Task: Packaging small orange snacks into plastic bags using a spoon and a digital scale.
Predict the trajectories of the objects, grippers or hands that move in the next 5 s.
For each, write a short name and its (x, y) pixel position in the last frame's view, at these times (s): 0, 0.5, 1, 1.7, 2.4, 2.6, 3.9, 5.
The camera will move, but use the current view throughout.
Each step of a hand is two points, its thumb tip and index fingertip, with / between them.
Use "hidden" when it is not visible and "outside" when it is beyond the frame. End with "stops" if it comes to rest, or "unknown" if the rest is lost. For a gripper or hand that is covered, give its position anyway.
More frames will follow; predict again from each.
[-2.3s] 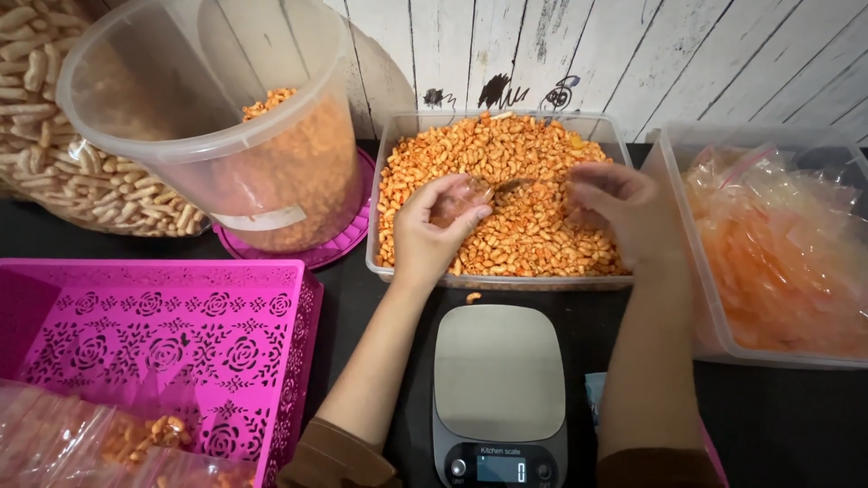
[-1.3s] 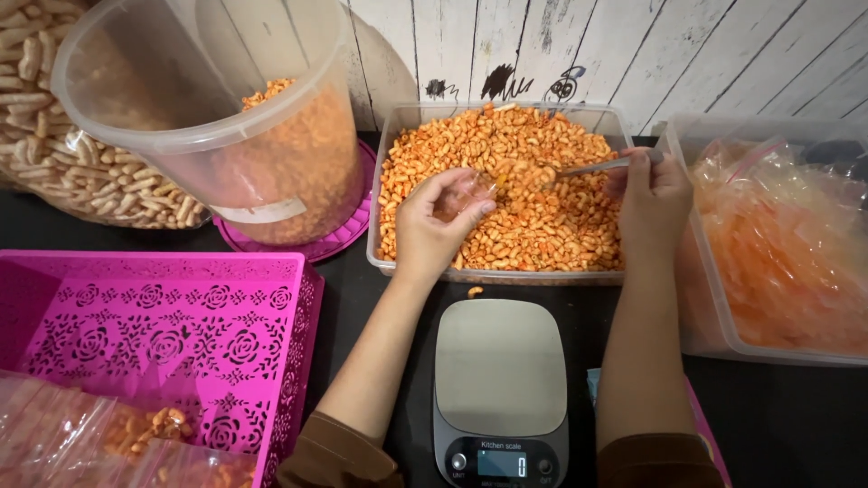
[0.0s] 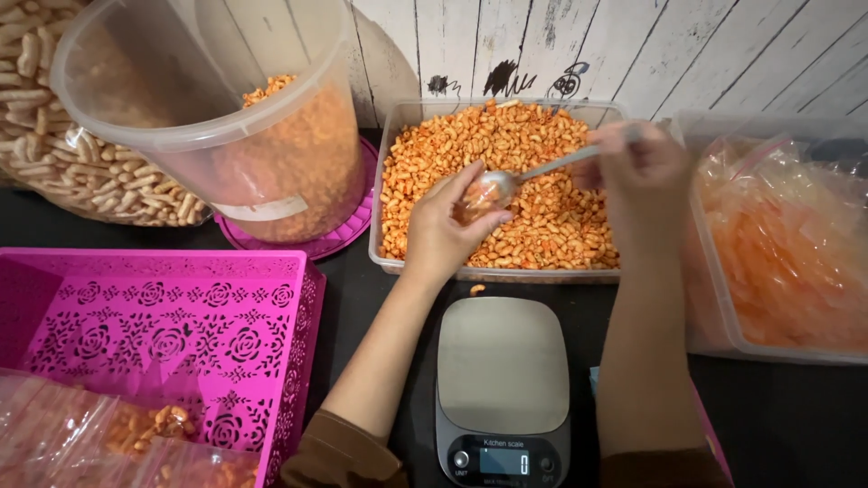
metal spoon: (553, 164) (582, 164) (560, 179) (602, 159) (605, 148) (562, 174) (579, 153) (526, 234)
small clear zip bag: (479, 198) (473, 194) (468, 190) (477, 193) (469, 192) (471, 191) (476, 196) (473, 247)
left hand: (516, 221)/(482, 164) (509, 211)/(477, 161) (503, 206)/(468, 160) (503, 212)/(474, 158) (504, 204)/(465, 156) (503, 205)/(466, 156) (509, 216)/(474, 156) (442, 192)/(488, 177)
right hand: (605, 135)/(592, 144) (634, 132)/(618, 147) (609, 150)/(595, 160) (666, 139)/(644, 143) (672, 124)/(647, 138) (609, 151)/(597, 164) (643, 130)/(624, 134) (514, 292)/(529, 243)

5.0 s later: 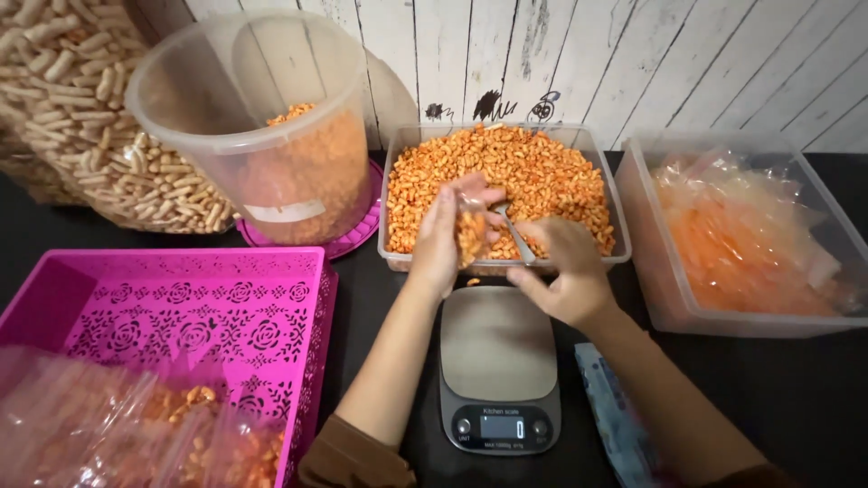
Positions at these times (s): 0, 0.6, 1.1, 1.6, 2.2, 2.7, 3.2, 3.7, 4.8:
small clear zip bag: (469, 230) (502, 348) (500, 347) (500, 347) (500, 347) (500, 347) (500, 347) (486, 355) (203, 412)
left hand: (444, 185)/(480, 176) (497, 319)/(494, 309) (417, 280)/(418, 275) (430, 287)/(432, 284) (478, 315)/(469, 307) (478, 314)/(468, 308) (476, 318)/(468, 311) (496, 348)/(493, 335) (145, 437)/(145, 422)
right hand: (505, 271)/(515, 228) (518, 310)/(514, 304) (566, 297)/(559, 284) (569, 296)/(562, 287) (554, 298)/(547, 288) (551, 301)/(545, 291) (550, 301)/(545, 292) (504, 339)/(503, 323) (221, 410)/(209, 377)

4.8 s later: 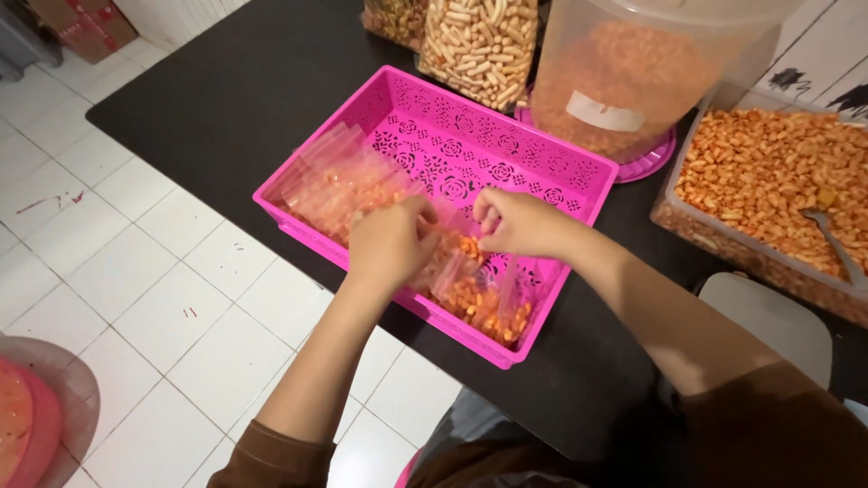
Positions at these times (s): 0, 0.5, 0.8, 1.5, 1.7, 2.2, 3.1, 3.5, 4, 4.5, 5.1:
metal spoon: (834, 245) (834, 245) (834, 245) (834, 245) (834, 245) (834, 245) (834, 245) (834, 245) (834, 245) (839, 202) outside
small clear zip bag: hidden hidden hidden hidden hidden outside (857, 201) (845, 178) (843, 192) (810, 159) (815, 161)
left hand: (436, 235)/(431, 225) (478, 221)/(468, 202) (748, 280)/(739, 248) outside outside outside (860, 186)/(860, 179) (836, 179)/(815, 180) (856, 224)/outside (845, 170)/(828, 125) (854, 171)/(835, 127)
right hand: (481, 249)/(477, 219) (501, 230)/(494, 221) (726, 245)/(721, 228) outside outside outside outside outside outside (848, 228)/(830, 222) outside

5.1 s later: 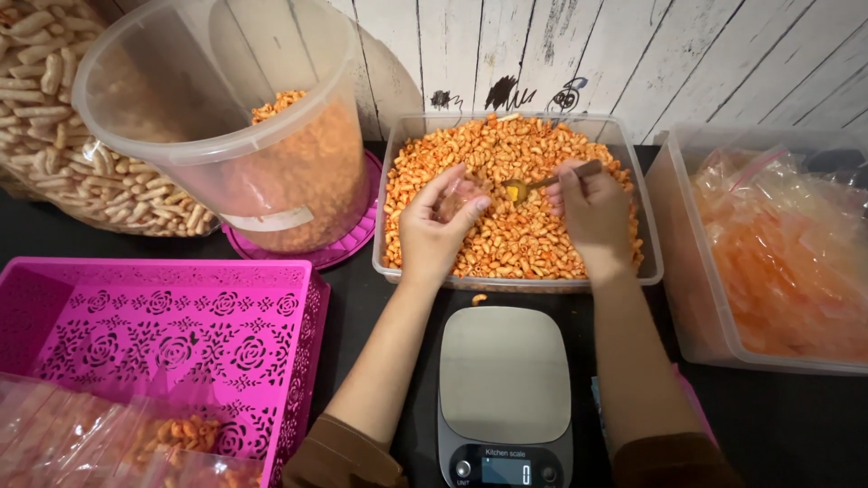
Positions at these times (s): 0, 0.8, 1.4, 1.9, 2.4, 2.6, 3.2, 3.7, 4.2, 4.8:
metal spoon: (549, 180) (592, 161) (591, 161) (556, 189) (560, 189) (575, 178) (552, 165) (545, 188) (553, 190) (554, 193)
left hand: (490, 200)/(460, 163) (509, 215)/(475, 171) (510, 215)/(472, 167) (510, 214)/(472, 167) (506, 213)/(468, 167) (508, 213)/(469, 167) (508, 217)/(470, 167) (505, 210)/(466, 164) stops
right hand: (568, 169)/(557, 173) (622, 145)/(609, 152) (623, 142)/(603, 157) (574, 174)/(563, 180) (583, 175)/(571, 178) (603, 165)/(591, 168) (579, 146)/(567, 156) (567, 173)/(551, 178) (573, 177)/(559, 181) (581, 180)/(567, 183)

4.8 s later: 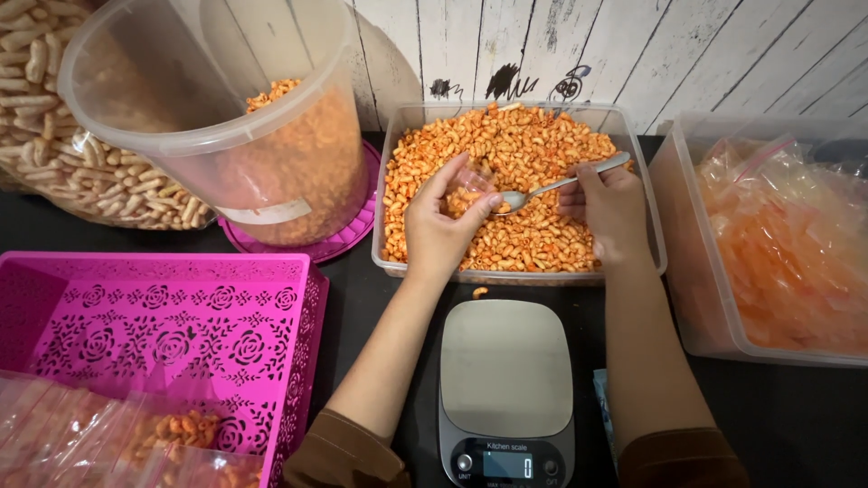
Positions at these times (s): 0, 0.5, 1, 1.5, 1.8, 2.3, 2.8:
metal spoon: (557, 183) (559, 182) (559, 181) (550, 180) (590, 153) (574, 152) (548, 164)
right hand: (585, 170)/(571, 173) (588, 168)/(573, 172) (580, 167)/(568, 171) (572, 167)/(558, 171) (626, 142)/(614, 147) (612, 129)/(597, 140) (567, 144)/(555, 151)

